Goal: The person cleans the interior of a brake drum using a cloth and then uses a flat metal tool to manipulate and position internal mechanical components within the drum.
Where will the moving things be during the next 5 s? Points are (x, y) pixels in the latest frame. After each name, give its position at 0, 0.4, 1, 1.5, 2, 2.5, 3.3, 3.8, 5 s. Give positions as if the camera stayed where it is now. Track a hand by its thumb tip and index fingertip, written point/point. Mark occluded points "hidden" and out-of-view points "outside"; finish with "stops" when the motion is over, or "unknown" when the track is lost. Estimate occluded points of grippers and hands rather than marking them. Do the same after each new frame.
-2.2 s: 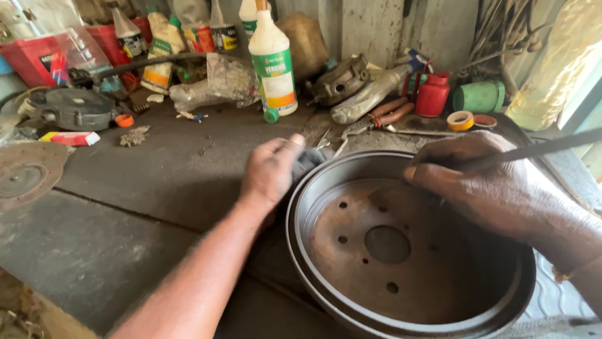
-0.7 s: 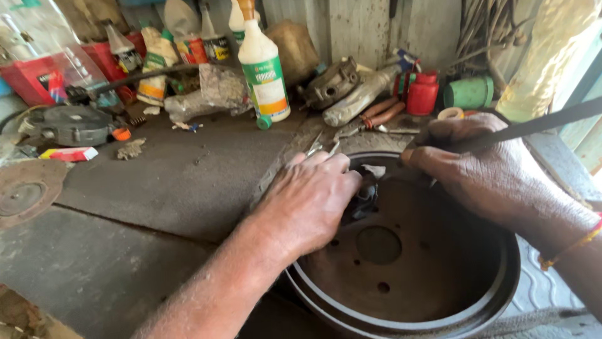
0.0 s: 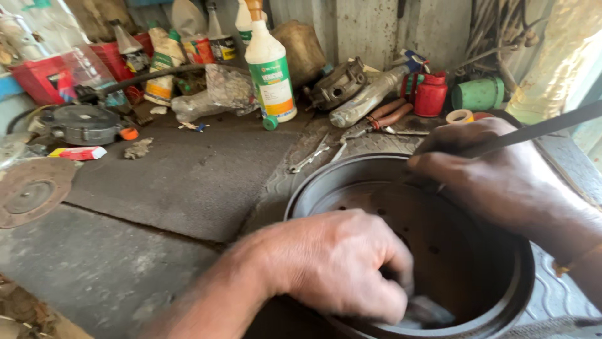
round metal brake drum: (419, 247) (405, 247) (404, 246) (408, 246) (401, 245) (393, 236) (404, 214) (403, 210) (402, 207)
dark grey cloth rag: (423, 311) (358, 176) (361, 236) (315, 178) (321, 163) (329, 160) (332, 152) (334, 148) (333, 141)
long flat metal blade: (508, 140) (525, 131) (524, 137) (497, 139) (458, 147) (471, 129) (490, 157) (485, 132) (492, 117)
left hand: (384, 298)/(383, 290) (329, 177)/(333, 175) (344, 237)/(339, 229) (315, 157)/(304, 161) (330, 170)/(315, 161) (335, 167)/(321, 163) (341, 146)/(323, 149) (341, 144)/(325, 147) (339, 141)/(323, 144)
right hand: (411, 165)/(414, 168) (434, 144)/(434, 147) (422, 152)/(437, 157) (412, 177)/(395, 157) (419, 177)/(388, 157) (382, 158)/(383, 154) (393, 198)/(402, 195) (398, 186)/(399, 183) (395, 185)/(400, 181)

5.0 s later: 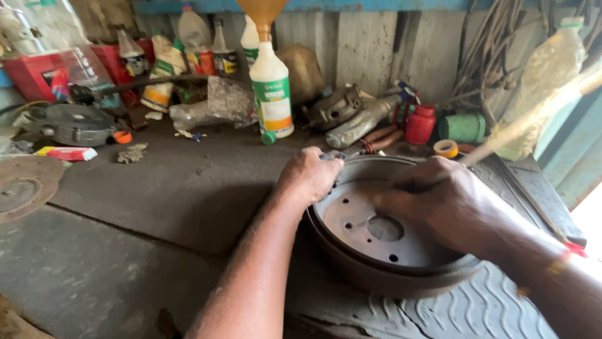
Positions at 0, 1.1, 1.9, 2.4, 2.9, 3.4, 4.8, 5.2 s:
round metal brake drum: (393, 229) (393, 231) (396, 232) (394, 242) (390, 234) stops
dark grey cloth rag: (331, 162) (333, 167) (325, 185) (322, 196) stops
long flat metal blade: (480, 153) (459, 182) (466, 179) (443, 183) (439, 172) (437, 161) (450, 151) (429, 159)
left hand: (338, 162)/(321, 164) (341, 160)/(323, 161) (325, 158)/(320, 162) (324, 167)/(317, 176) (318, 160)/(316, 170) stops
right hand: (393, 207)/(396, 204) (382, 208)/(386, 202) (378, 205)/(385, 201) (364, 223)/(365, 206) (364, 217)/(370, 214) (356, 209)/(363, 200) (370, 206)/(377, 200) (350, 210)/(357, 190)

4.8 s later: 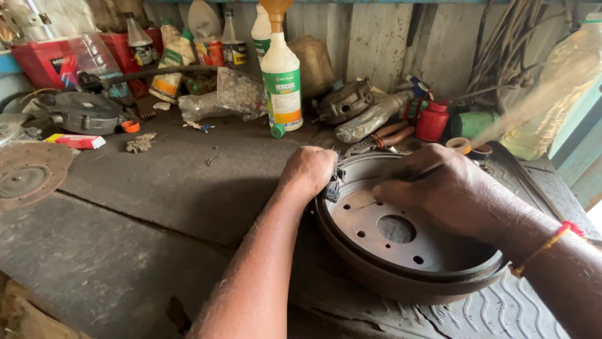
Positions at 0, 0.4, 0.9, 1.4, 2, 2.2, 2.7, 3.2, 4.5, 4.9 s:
long flat metal blade: (470, 144) (449, 150) (469, 138) (470, 142) (456, 144) (458, 146) (465, 143) (442, 166) (446, 182) (466, 181)
right hand: (385, 196)/(391, 191) (365, 199)/(372, 180) (392, 193)/(398, 188) (398, 202)/(401, 198) (372, 203)/(381, 201) (373, 201)/(372, 196) (383, 202)/(370, 192) (361, 204)/(365, 195) (377, 200)/(371, 187) (382, 211)/(370, 202)

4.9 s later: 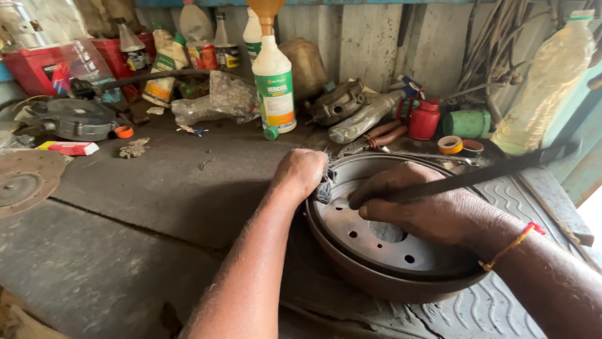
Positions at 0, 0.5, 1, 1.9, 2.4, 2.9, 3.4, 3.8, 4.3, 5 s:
long flat metal blade: (451, 183) (448, 192) (451, 188) (452, 173) (450, 170) (458, 167) (453, 173) (447, 176) (451, 163) (441, 158)
left hand: (319, 157)/(318, 166) (319, 159)/(317, 168) (322, 157)/(320, 167) (321, 158)/(319, 168) (320, 158)/(317, 166) (322, 159)/(318, 165) (321, 158)/(319, 168) (321, 160)/(317, 166) (320, 157)/(314, 164) (335, 155)/(324, 162)
right hand: (370, 215)/(359, 206) (367, 214)/(357, 202) (372, 201)/(363, 188) (368, 192)/(365, 190) (371, 197)/(354, 197) (372, 200)/(354, 197) (371, 191)/(369, 191) (368, 206)/(354, 190) (382, 180)/(376, 172) (381, 185)/(371, 179)

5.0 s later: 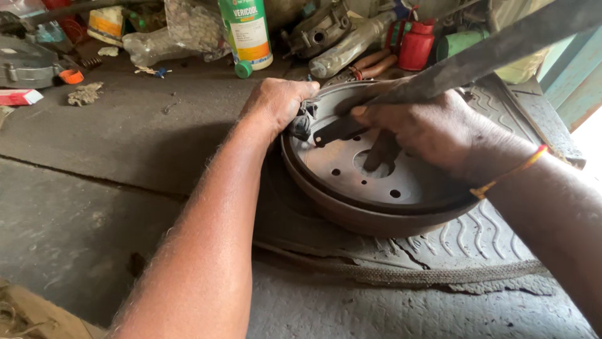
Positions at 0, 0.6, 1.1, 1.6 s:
long flat metal blade: (442, 77) (440, 80) (448, 95) (450, 90)
right hand: (369, 116)/(358, 111) (354, 122)/(343, 126) (352, 132)/(344, 119) (354, 113)/(350, 116)

